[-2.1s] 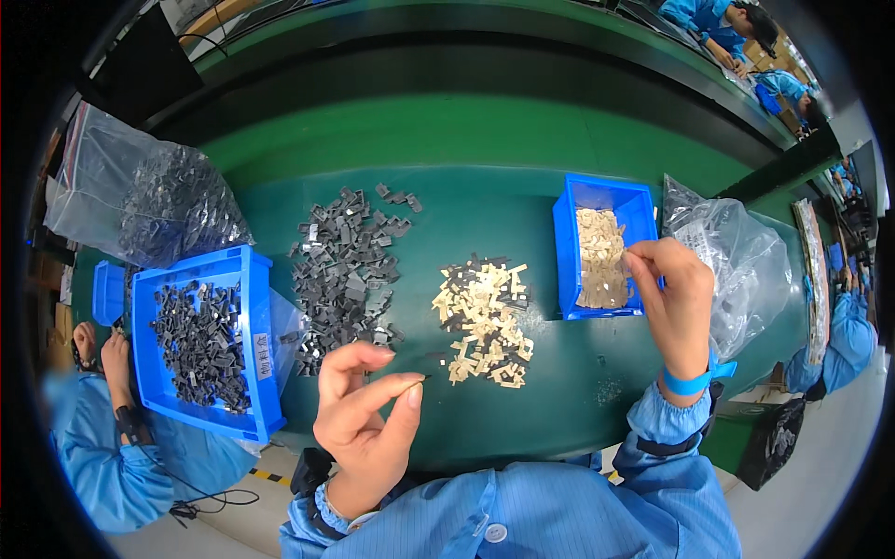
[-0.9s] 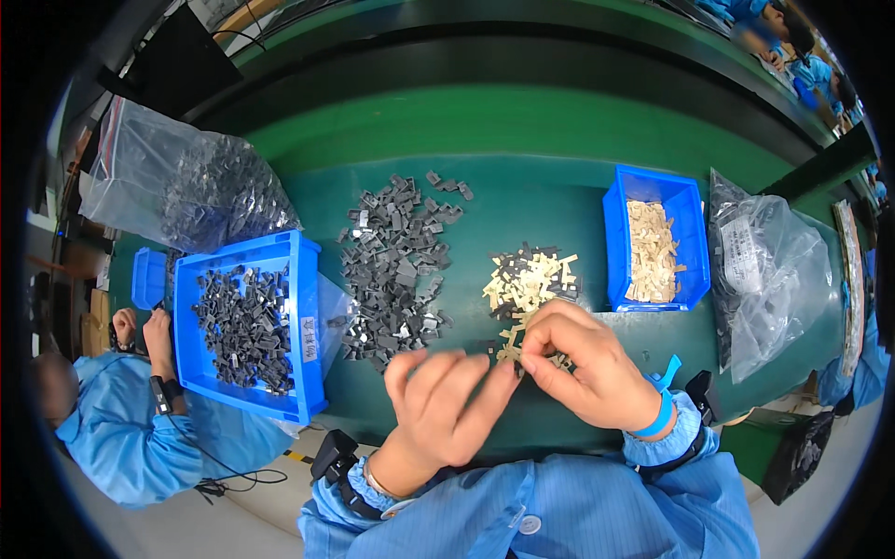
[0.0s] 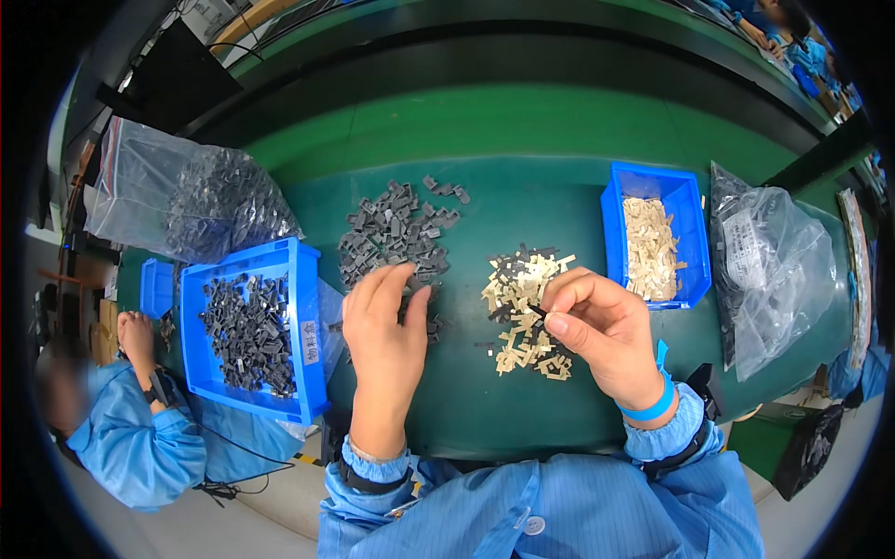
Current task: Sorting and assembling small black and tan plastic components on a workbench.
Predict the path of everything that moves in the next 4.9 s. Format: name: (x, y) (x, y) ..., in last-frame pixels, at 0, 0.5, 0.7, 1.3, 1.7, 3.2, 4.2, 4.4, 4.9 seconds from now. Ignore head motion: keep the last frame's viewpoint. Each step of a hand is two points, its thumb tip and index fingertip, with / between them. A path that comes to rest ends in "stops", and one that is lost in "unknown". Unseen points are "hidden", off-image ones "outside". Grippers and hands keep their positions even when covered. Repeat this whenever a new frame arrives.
thin black flex strip with tan backing: (543, 314) (528, 323) (523, 330) (508, 349) (513, 354) (513, 352) hidden hidden hidden
small black plastic housing: hidden (472, 352) (495, 363) (507, 372) (499, 366) (510, 366) (512, 382) (514, 384) (506, 386)
left hand: (417, 292)/(407, 270) (465, 371)/(460, 315) (484, 386)/(490, 333) (490, 376)/(503, 346) (497, 385)/(494, 345) (507, 387)/(503, 353) (512, 394)/(516, 352) (518, 394)/(523, 354) (476, 402)/(499, 381)
right hand: (550, 324)/(554, 317) (526, 368)/(542, 322) (515, 386)/(527, 351) (508, 390)/(521, 348) (529, 374)/(528, 348) (519, 371)/(529, 354) (520, 376)/(525, 380) (516, 380)/(518, 383) (499, 399)/(524, 381)

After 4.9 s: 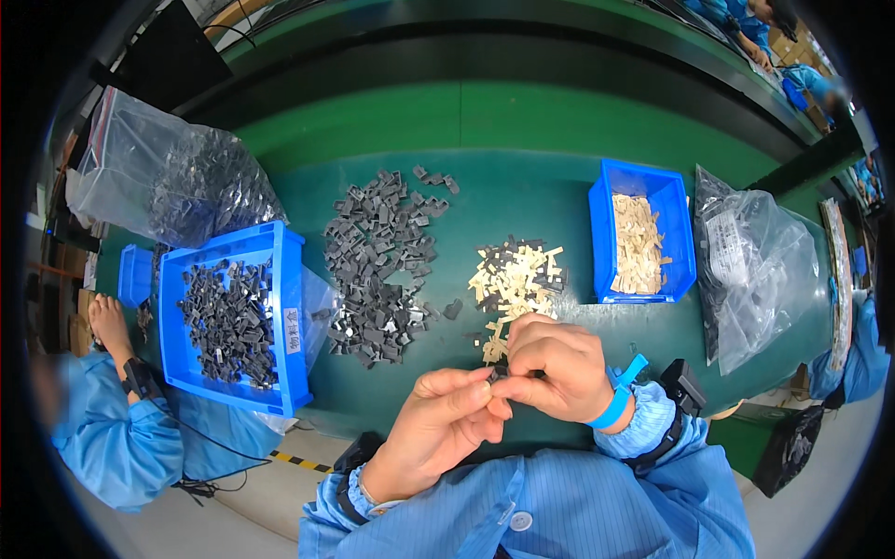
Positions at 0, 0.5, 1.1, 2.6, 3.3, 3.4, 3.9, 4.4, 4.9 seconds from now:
thin black flex strip with tan backing: hidden (487, 346) (493, 337) (494, 337) (501, 337) (501, 337) (467, 332) (497, 366) (523, 379)
left hand: (467, 389)/(490, 367) (220, 341)/(199, 312) (467, 361)/(466, 332) (484, 346)/(499, 348) (494, 351)/(493, 335) (497, 352)/(497, 337) (448, 339)/(461, 332) (490, 380)/(491, 375) (508, 401)/(525, 404)
right hand: (491, 386)/(515, 368) (517, 346)/(510, 333) (515, 337)/(516, 327) (515, 340)/(505, 332) (511, 347)/(500, 341) (511, 348)/(501, 340) (590, 302)/(587, 293) (678, 245)/(679, 239) (540, 380)/(541, 369)

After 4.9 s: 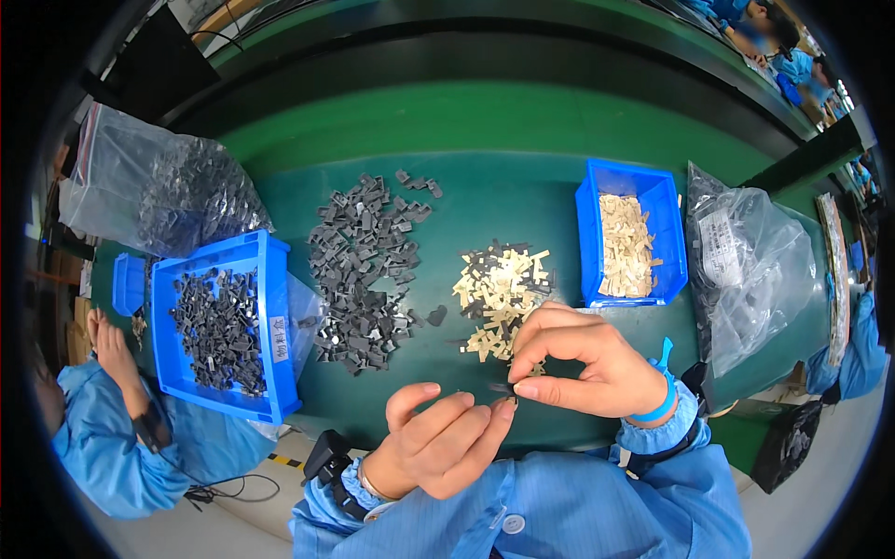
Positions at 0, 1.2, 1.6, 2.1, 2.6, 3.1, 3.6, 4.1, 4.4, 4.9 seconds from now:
thin black flex strip with tan backing: (506, 389) (513, 323) (498, 355) (522, 315) (509, 340) (505, 342) (505, 345) (501, 352) (499, 352) hidden
small black plastic housing: (436, 314) (485, 369) (502, 371) (506, 363) (501, 354) (500, 355) (502, 359) (499, 364) (502, 366) (512, 379)
left hand: (493, 409)/(509, 413) (486, 358)/(494, 311) (477, 368)/(487, 345) (491, 384)/(496, 352) (492, 376)/(490, 344) (494, 377)/(492, 348) (494, 380)/(492, 351) (488, 387)/(492, 361) (482, 378)/(491, 349) (510, 388)/(510, 342)
right hand: (523, 389)/(525, 378) (500, 381)/(502, 362) (496, 382)/(512, 353) (516, 375)/(525, 324) (522, 352)/(527, 349) (517, 353)/(517, 347) (513, 362)/(518, 348) (506, 365)/(512, 356) (519, 349)/(510, 353) (509, 364)/(510, 368)

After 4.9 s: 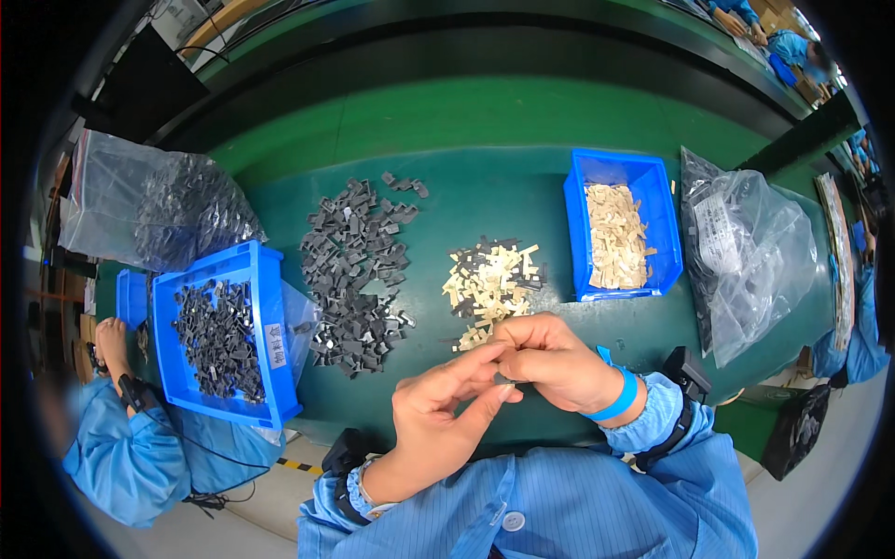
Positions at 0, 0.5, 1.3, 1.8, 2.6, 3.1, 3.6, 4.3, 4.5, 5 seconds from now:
small black plastic housing: (503, 377) (485, 360) hidden hidden hidden hidden hidden hidden hidden hidden
thin black flex strip with tan backing: hidden hidden (465, 345) (481, 334) (475, 349) (472, 358) (466, 340) (471, 345) (471, 352) (479, 350)
left hand: (502, 387)/(499, 341) (460, 373)/(479, 352) (281, 364)/(265, 334) (482, 357)/(491, 329) (476, 364)/(482, 355) (471, 362)/(477, 354) (453, 357)/(468, 355) (460, 357)/(462, 342) (464, 356)/(463, 336) (469, 361)/(479, 342)
right hand: (500, 362)/(501, 367) (488, 364)/(498, 356) (485, 345)/(477, 331) (490, 340)/(491, 330) (485, 360)/(488, 349) (485, 362)/(480, 345) (498, 333)/(491, 334) (485, 358)/(480, 350) (484, 356)/(473, 353) (490, 350)/(477, 343)

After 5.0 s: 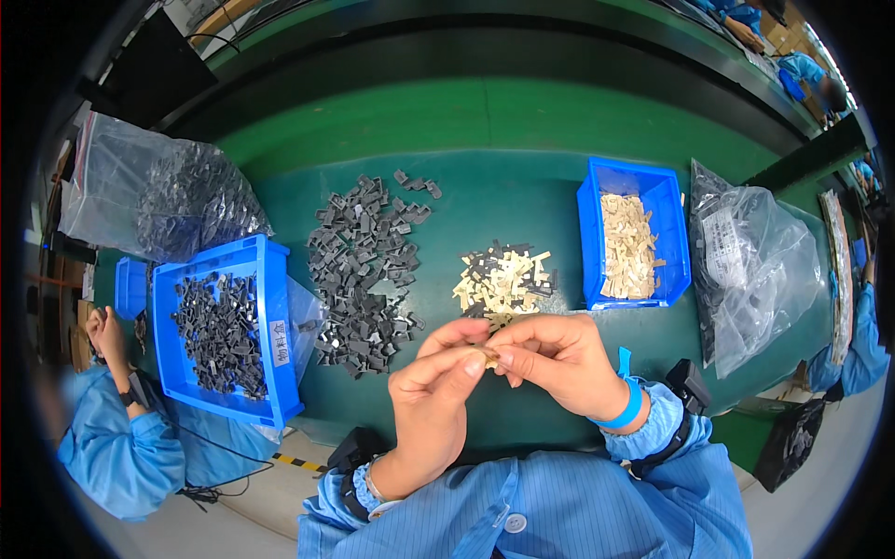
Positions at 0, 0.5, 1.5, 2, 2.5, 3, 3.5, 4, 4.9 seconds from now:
thin black flex strip with tan backing: (489, 355) (490, 353) (462, 359) (506, 407) (502, 399) (503, 334) (505, 346) (507, 360) (508, 335)
small black plastic housing: hidden hidden hidden hidden hidden hidden (480, 345) (505, 372) (505, 353)
left hand: (480, 366)/(490, 348) (483, 361)/(484, 344) (460, 371)/(453, 355) (489, 427)/(510, 429) (484, 416)/(487, 404) (415, 330)/(417, 310) (472, 354)/(472, 301) (486, 380)/(502, 345) (497, 374)/(495, 339)
right hand: (500, 356)/(487, 348) (499, 361)/(484, 351) (681, 233)/(682, 233) (523, 398)/(522, 388) (507, 401)/(513, 393) (513, 335)/(516, 331) (500, 376)/(517, 341) (510, 388)/(518, 352) (524, 352)/(526, 342)

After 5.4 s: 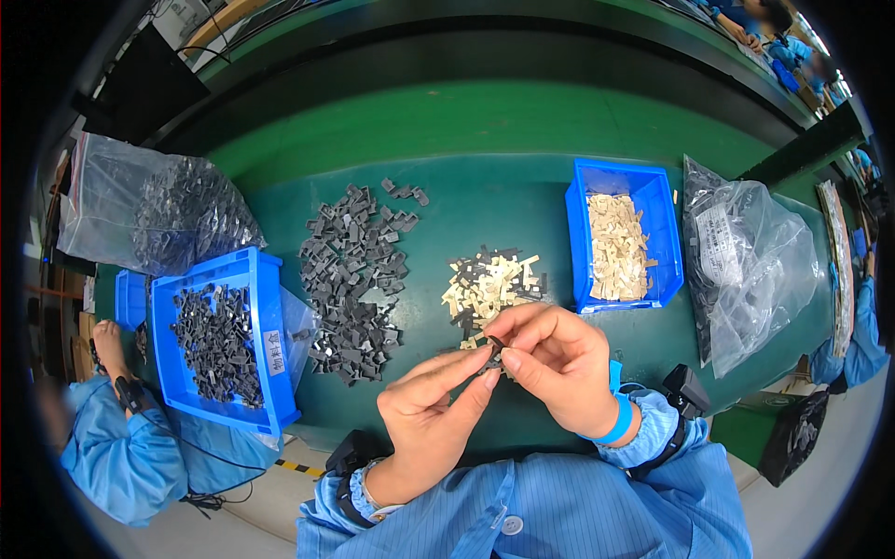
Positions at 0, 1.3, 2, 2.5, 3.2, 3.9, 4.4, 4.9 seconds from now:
small black plastic housing: (494, 361) (489, 387) (486, 379) (209, 370) hidden hidden hidden hidden
thin black flex strip with tan backing: hidden hidden hidden (464, 351) (459, 354) (457, 356) (456, 370) (448, 395)
left hand: (491, 381)/(486, 349) (496, 399)/(492, 350) (463, 390)/(482, 368) (209, 384)/(195, 360) (418, 364)/(411, 331) (444, 357)/(441, 349) (447, 374)/(445, 366) (454, 395)/(472, 397)
right hand: (506, 361)/(513, 348) (503, 376)/(506, 379) (493, 388)/(501, 383) (493, 355)/(484, 338) (482, 354)/(476, 346) (488, 352)/(484, 346) (472, 376)/(463, 363) (485, 400)/(462, 387)

